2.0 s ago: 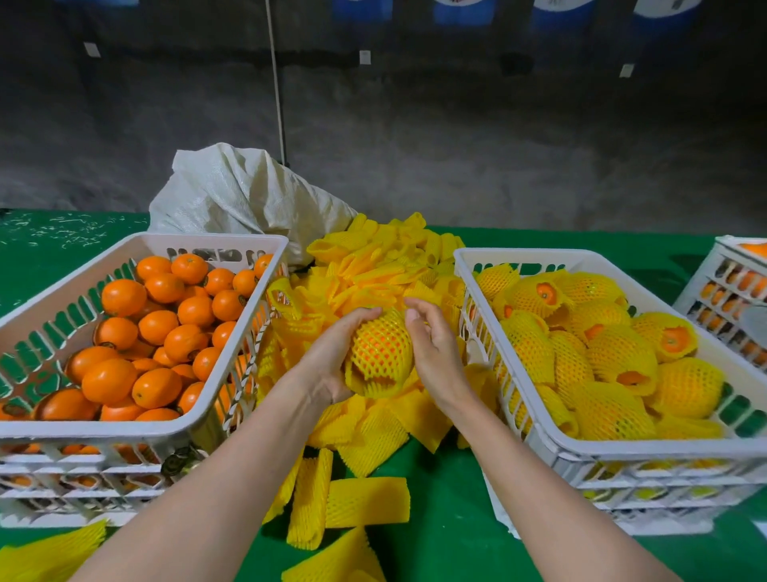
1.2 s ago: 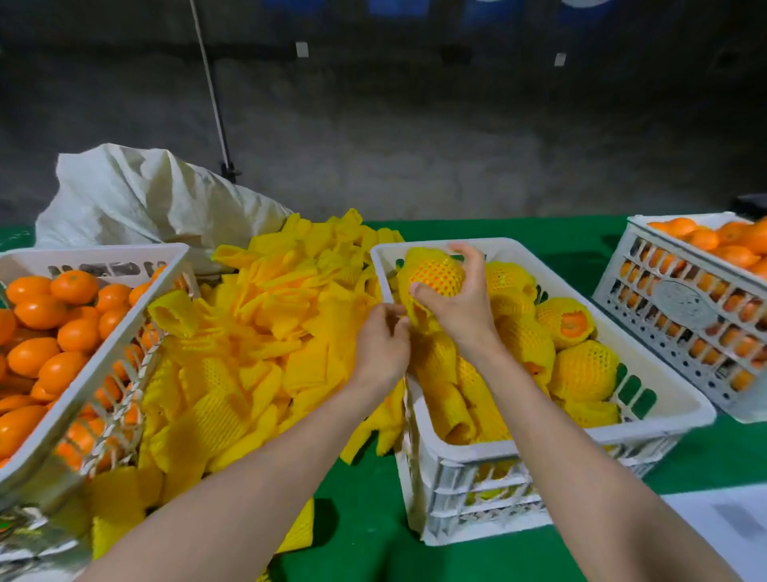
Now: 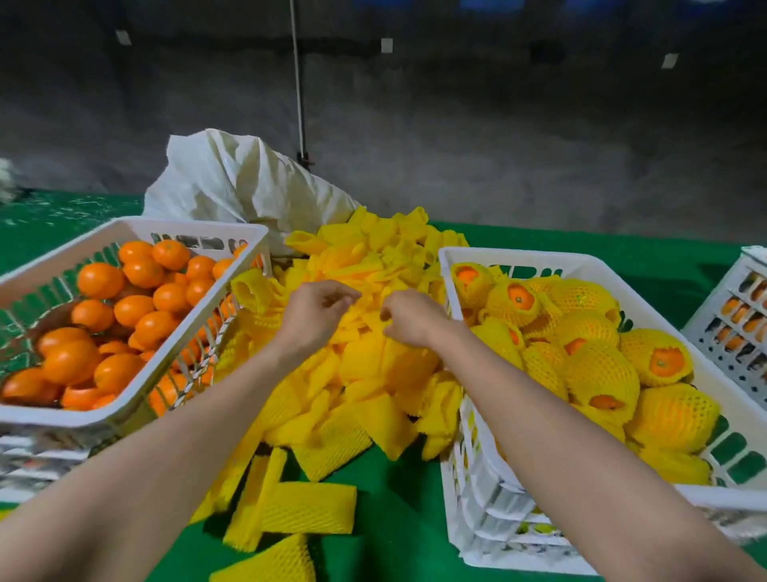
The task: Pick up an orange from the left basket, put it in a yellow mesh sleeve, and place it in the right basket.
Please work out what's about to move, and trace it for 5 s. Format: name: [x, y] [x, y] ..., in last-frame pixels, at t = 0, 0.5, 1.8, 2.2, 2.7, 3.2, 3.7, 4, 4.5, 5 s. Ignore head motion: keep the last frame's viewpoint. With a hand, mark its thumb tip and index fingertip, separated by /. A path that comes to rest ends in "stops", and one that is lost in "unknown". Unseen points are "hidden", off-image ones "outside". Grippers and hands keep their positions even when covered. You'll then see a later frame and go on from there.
orange: [69, 361] [69, 361] [82, 365] [88, 305] [137, 283] [259, 299] [306, 319] [304, 311] [313, 321] [330, 321]
yellow mesh sleeve: hidden hidden [90, 328] [93, 326] [159, 340] [266, 350] [327, 351] [328, 344] [318, 334] [340, 324]
left hand: [347, 297]/[358, 295] [270, 331]/[275, 321] [72, 371]/[98, 344] [108, 308]/[87, 301] [166, 255]/[172, 271] [267, 287]/[277, 278] [318, 320]/[319, 291] [317, 312]/[322, 280] [296, 282]/[319, 285] [297, 269]/[350, 287]
right hand: [390, 322]/[383, 311] [388, 341]/[382, 338] [113, 289]/[104, 296] [103, 277]/[103, 284] [141, 264]/[176, 290] [250, 286]/[252, 311] [341, 290]/[338, 323] [345, 288]/[342, 320] [344, 281]/[335, 306] [359, 270]/[344, 289]

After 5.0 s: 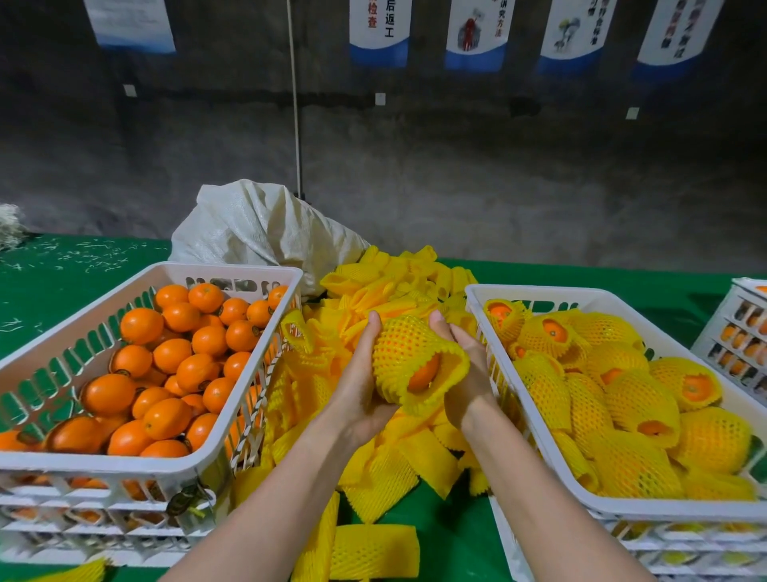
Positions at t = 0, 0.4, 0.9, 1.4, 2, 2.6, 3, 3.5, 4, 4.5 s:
orange: [409, 360] [397, 359] [400, 372] [401, 383] [412, 409] [468, 376] [612, 319] [556, 310] stops
yellow mesh sleeve: [416, 362] [396, 360] [398, 374] [401, 383] [412, 406] [467, 378] [611, 317] [553, 308] stops
left hand: [381, 313]/[420, 327] [367, 313]/[394, 332] [358, 323]/[379, 347] [394, 333]/[414, 350] [419, 355]/[442, 381] [438, 322]/[462, 331] [560, 356]/[554, 338] [560, 369]/[546, 362] [468, 357]/[457, 341] [311, 369]/[311, 362]
right hand: [431, 312]/[413, 329] [430, 317]/[390, 337] [422, 341]/[408, 343] [430, 341]/[419, 367] [429, 354]/[431, 380] [452, 376]/[467, 344] [595, 313]/[617, 298] [549, 312]/[551, 289] [495, 322]/[486, 314] [319, 437]/[340, 415]

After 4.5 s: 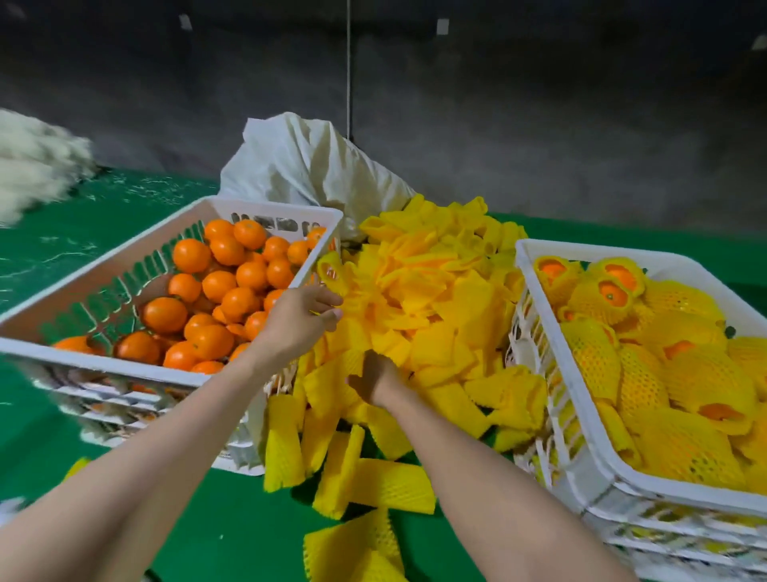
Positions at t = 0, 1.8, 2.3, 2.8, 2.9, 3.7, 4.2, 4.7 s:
orange: [212, 341] [224, 270] [249, 274] [325, 279] [340, 279] [377, 305] [387, 327] [403, 331]
yellow mesh sleeve: hidden [234, 285] [260, 297] [356, 297] [359, 295] [376, 304] [388, 328] [403, 330]
left hand: [342, 309]/[343, 302] [229, 279]/[240, 254] [273, 245]/[292, 253] [350, 287]/[354, 265] [344, 260]/[368, 259] [361, 251]/[402, 283] [365, 270]/[354, 312] [375, 275]/[390, 321]
right hand: [348, 376]/[370, 359] [248, 260]/[236, 266] [262, 246]/[246, 257] [369, 243]/[362, 267] [374, 245]/[370, 269] [400, 276]/[386, 292] [417, 288]/[390, 298] [423, 306]/[401, 298]

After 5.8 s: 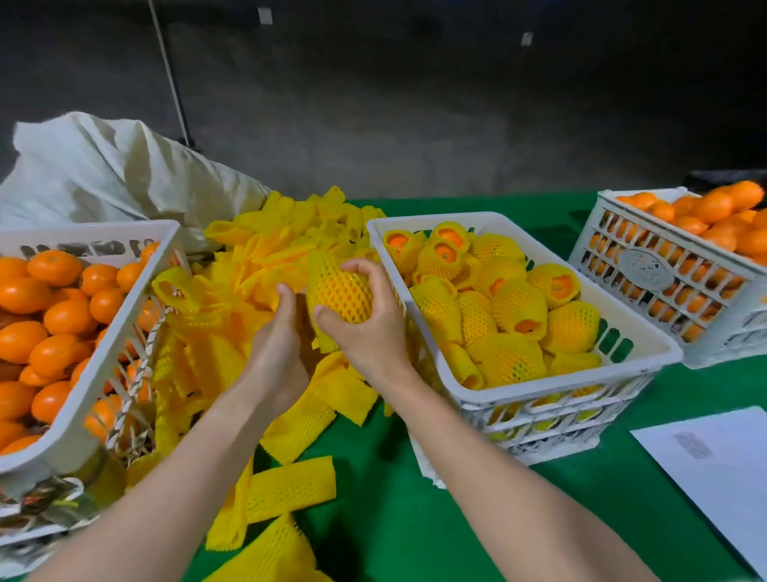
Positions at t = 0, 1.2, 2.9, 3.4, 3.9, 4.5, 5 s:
orange: [343, 298] [485, 324] stops
yellow mesh sleeve: [338, 299] [484, 323] stops
orange: hidden hidden hidden hidden outside [100, 276] [200, 289]
yellow mesh sleeve: [289, 487] [289, 487] hidden hidden [31, 333] [121, 349] [243, 344]
left hand: [288, 283]/[331, 283] [312, 283]/[323, 271] unknown
right hand: [314, 306]/[339, 267] [337, 350]/[332, 327] unknown

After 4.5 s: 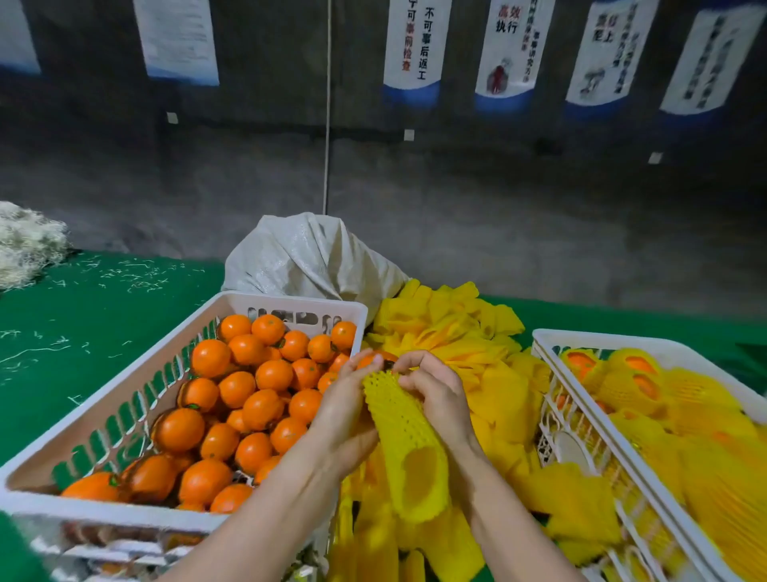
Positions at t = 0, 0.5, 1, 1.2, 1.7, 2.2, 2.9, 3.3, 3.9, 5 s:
orange: [370, 365] [462, 396] [490, 399] [505, 415] [521, 432] [521, 431] [520, 444] [529, 461] [579, 446] hidden
yellow mesh sleeve: [406, 444] [539, 472] [544, 465] [564, 458] [579, 451] [583, 453] [570, 456] [589, 484] [662, 477] hidden
left hand: [386, 357]/[387, 347] [488, 390]/[458, 363] [466, 373]/[462, 378] [473, 382]/[503, 402] [504, 392]/[526, 402] [481, 371]/[501, 400] [489, 386]/[502, 423] [542, 413]/[563, 446] [560, 396]/[573, 406] [744, 493]/[750, 466]
right hand: [391, 380]/[394, 376] [503, 391]/[509, 385] [524, 394]/[530, 430] [535, 377]/[544, 405] [532, 368]/[537, 396] [557, 393]/[499, 409] [529, 405]/[519, 409] [557, 420]/[568, 444] [564, 457]/[575, 411] outside

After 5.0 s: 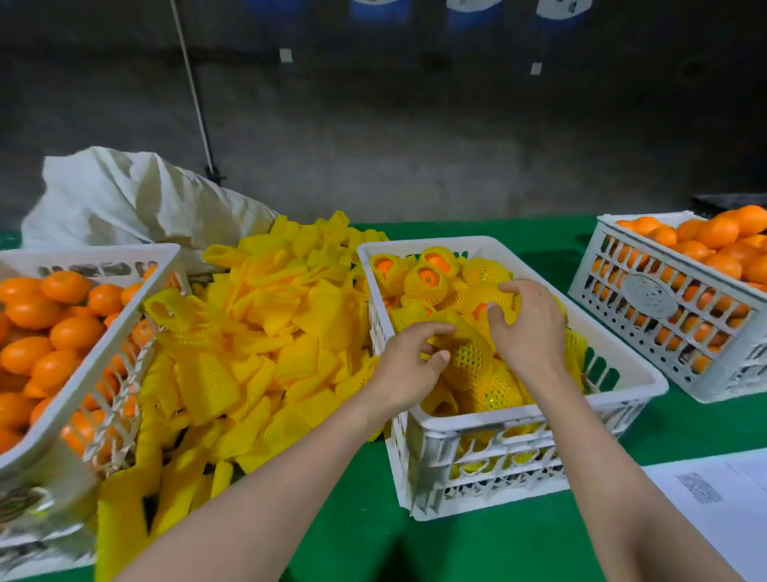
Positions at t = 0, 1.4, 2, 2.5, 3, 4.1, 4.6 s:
orange: outside outside outside outside [5, 302] [162, 308] [170, 350]
yellow mesh sleeve: hidden [82, 278] hidden hidden [28, 350] [146, 366] [175, 354]
left hand: [447, 345]/[458, 323] [57, 298]/[61, 286] outside outside outside/[12, 293] [139, 305]/[168, 302] unknown
right hand: [491, 300]/[499, 286] [27, 272]/[45, 268] unknown

